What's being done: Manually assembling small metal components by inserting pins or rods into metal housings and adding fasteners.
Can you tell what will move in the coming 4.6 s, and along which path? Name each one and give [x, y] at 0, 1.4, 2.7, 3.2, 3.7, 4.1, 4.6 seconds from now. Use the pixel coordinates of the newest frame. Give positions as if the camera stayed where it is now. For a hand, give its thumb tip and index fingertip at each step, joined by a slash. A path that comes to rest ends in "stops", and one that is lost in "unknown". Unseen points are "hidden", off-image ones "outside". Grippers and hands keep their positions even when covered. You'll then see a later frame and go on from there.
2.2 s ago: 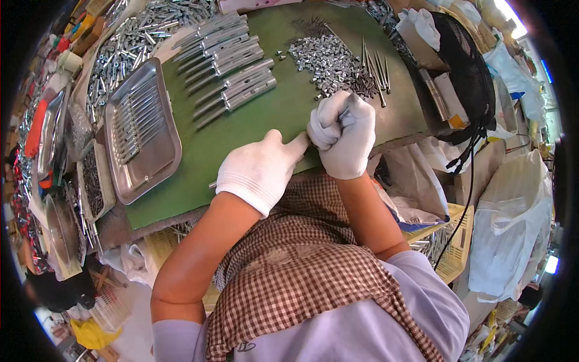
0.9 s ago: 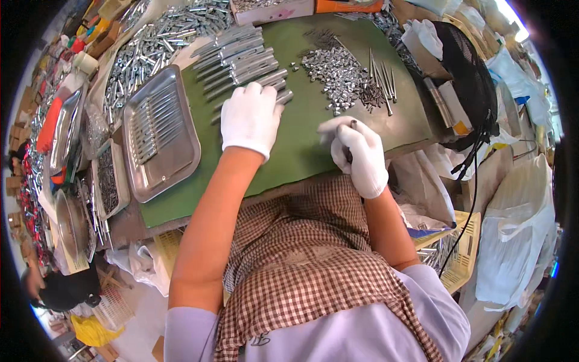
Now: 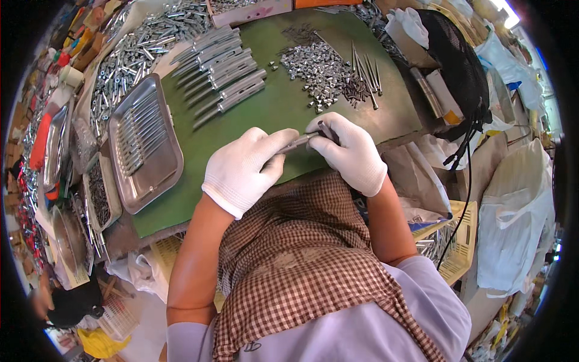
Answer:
short metal rod tool: [328, 133] [318, 65] [328, 121] [318, 141] [339, 106] [335, 122] [340, 106]
metal tube housing with rod: [282, 149] [281, 158] [282, 159] [279, 160] [276, 163] [271, 163] [274, 157]
left hand: [276, 158]/[288, 137] [287, 160]/[292, 149] [288, 161]/[290, 150] [290, 160]/[295, 147] [291, 161]/[300, 145] [295, 156]/[291, 147] [297, 152]/[295, 140]
right hand: [313, 142]/[313, 135] [314, 75]/[313, 68] [326, 126]/[329, 119] [313, 148]/[317, 138] [352, 86]/[325, 109] [346, 96]/[320, 136] [350, 85]/[330, 115]

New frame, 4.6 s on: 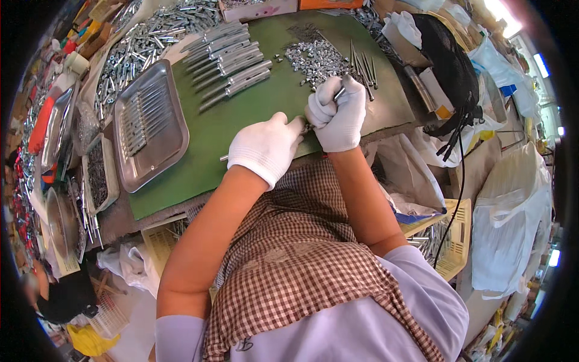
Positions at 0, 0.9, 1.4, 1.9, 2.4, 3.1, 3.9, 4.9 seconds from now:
short metal rod tool: [339, 94] [321, 121] [336, 97] [337, 102] [326, 108] [323, 119] hidden hidden
metal tube housing with rod: [276, 139] [277, 146] [273, 147] [275, 138] [166, 247] hidden hidden hidden
metal tube housing with rod: [242, 75] [242, 75] [242, 75] [242, 75] [242, 75] [242, 75] [239, 84] [256, 30]
left hand: [297, 138]/[296, 128] [288, 146]/[295, 129] [290, 143]/[294, 131] [300, 134]/[292, 131] [172, 245]/[165, 238] [174, 247]/[162, 234] [266, 77]/[269, 68] [265, 19]/[273, 23]
right hand: [349, 76]/[330, 101] [311, 129]/[317, 119] [349, 74]/[327, 105] [337, 81]/[326, 112] [325, 96]/[311, 88] [316, 96]/[300, 97] [338, 36]/[338, 37] outside

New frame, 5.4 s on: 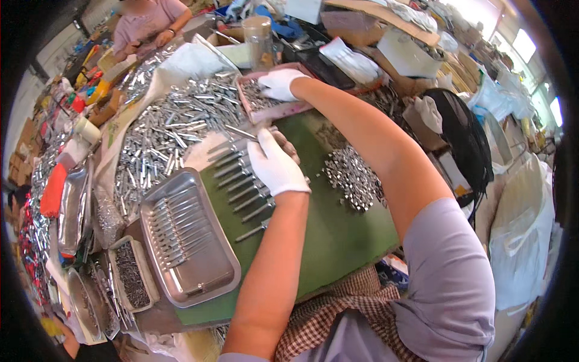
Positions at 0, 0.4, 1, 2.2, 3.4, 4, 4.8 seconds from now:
short metal rod tool: hidden hidden hidden [384, 170] [342, 131] [346, 149] [355, 133]
metal tube housing with rod: [264, 142] [267, 144] [311, 141] hidden [269, 207] stops
left hand: [262, 129]/[269, 123] [265, 126]/[271, 121] [311, 131]/[318, 131] [341, 167]/[345, 158] [313, 159]/[309, 154] [337, 163]/[329, 161] [315, 160]/[308, 156]
right hand: [263, 96]/[261, 91] [281, 84]/[283, 78] [352, 158]/[346, 152] [385, 178]/[386, 170] [340, 142]/[336, 137] [347, 160]/[347, 152] [354, 142]/[351, 138]

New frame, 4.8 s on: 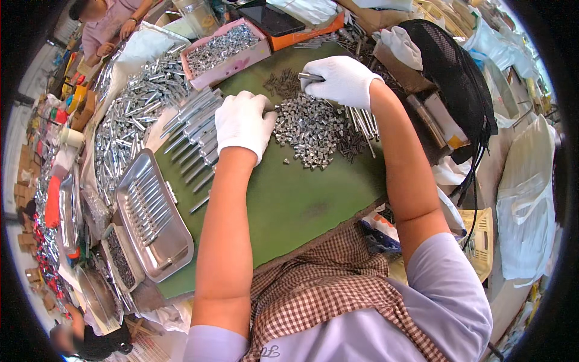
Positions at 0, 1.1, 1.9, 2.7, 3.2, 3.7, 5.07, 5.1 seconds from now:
short metal rod tool: [311, 78] [298, 78] [291, 66] [294, 83] [311, 91] [308, 71] [319, 68] [319, 66]
left hand: [271, 115]/[264, 111] [284, 102]/[277, 99] [275, 89]/[268, 90] [280, 100]/[274, 98] [309, 136]/[301, 132] [261, 102]/[256, 101] [303, 128]/[304, 111] [295, 122]/[296, 106]
right hand: [311, 89]/[309, 84] [298, 93]/[298, 89] [284, 84]/[286, 85] [288, 91]/[290, 85] [311, 98]/[313, 91] [305, 81]/[306, 72] [313, 81]/[311, 76] [313, 80]/[310, 74]

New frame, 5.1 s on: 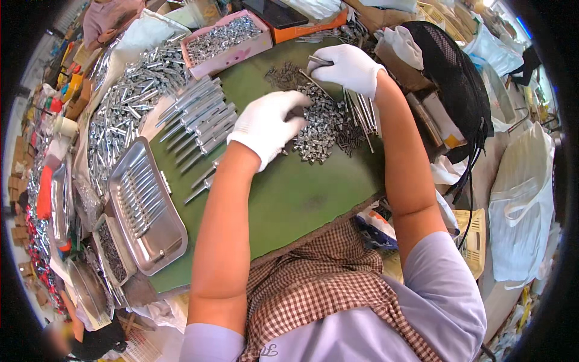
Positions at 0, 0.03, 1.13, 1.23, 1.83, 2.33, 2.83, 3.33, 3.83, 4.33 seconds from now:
short metal rod tool: [320, 62] [320, 60] [290, 52] [291, 53] [297, 54] [325, 73] [343, 91] [353, 92] [333, 115] [310, 60]
left hand: [302, 120]/[303, 104] [295, 114]/[295, 99] [251, 85]/[248, 81] [252, 84]/[251, 81] [275, 82]/[272, 72] [303, 87]/[300, 89] [321, 111]/[317, 94] [315, 107]/[312, 94] [311, 137]/[299, 131] [249, 97]/[244, 94]
right hand: [314, 75]/[312, 69] [313, 73]/[311, 68] [295, 63]/[292, 54] [295, 63]/[293, 54] [297, 68]/[296, 63] [315, 91]/[314, 83] [334, 105]/[333, 86] [340, 104]/[342, 84] [326, 119]/[326, 109] [300, 65]/[308, 63]

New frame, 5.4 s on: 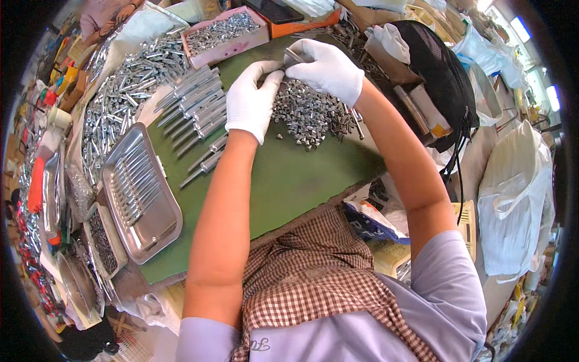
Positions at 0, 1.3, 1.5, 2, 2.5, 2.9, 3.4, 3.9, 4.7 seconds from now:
short metal rod tool: [295, 57] [325, 110] [325, 122] [323, 158] [313, 169] [314, 174] [325, 129] [316, 178] [322, 170]
metal tube housing with rod: [212, 161] [212, 161] [212, 161] [222, 157] [266, 195] [270, 201] [280, 200] stops
left hand: [278, 73]/[277, 67] [301, 114]/[294, 109] [289, 121]/[282, 113] [231, 156]/[221, 142] [266, 202]/[263, 183] [267, 205]/[271, 186] [286, 199]/[288, 189] stops
right hand: [288, 71]/[285, 63] [319, 115]/[319, 103] [322, 125]/[322, 117] [314, 162]/[315, 153] [307, 179]/[292, 177] [302, 183]/[302, 185] [315, 137]/[319, 125] [310, 183]/[311, 174] [315, 171]/[317, 163]

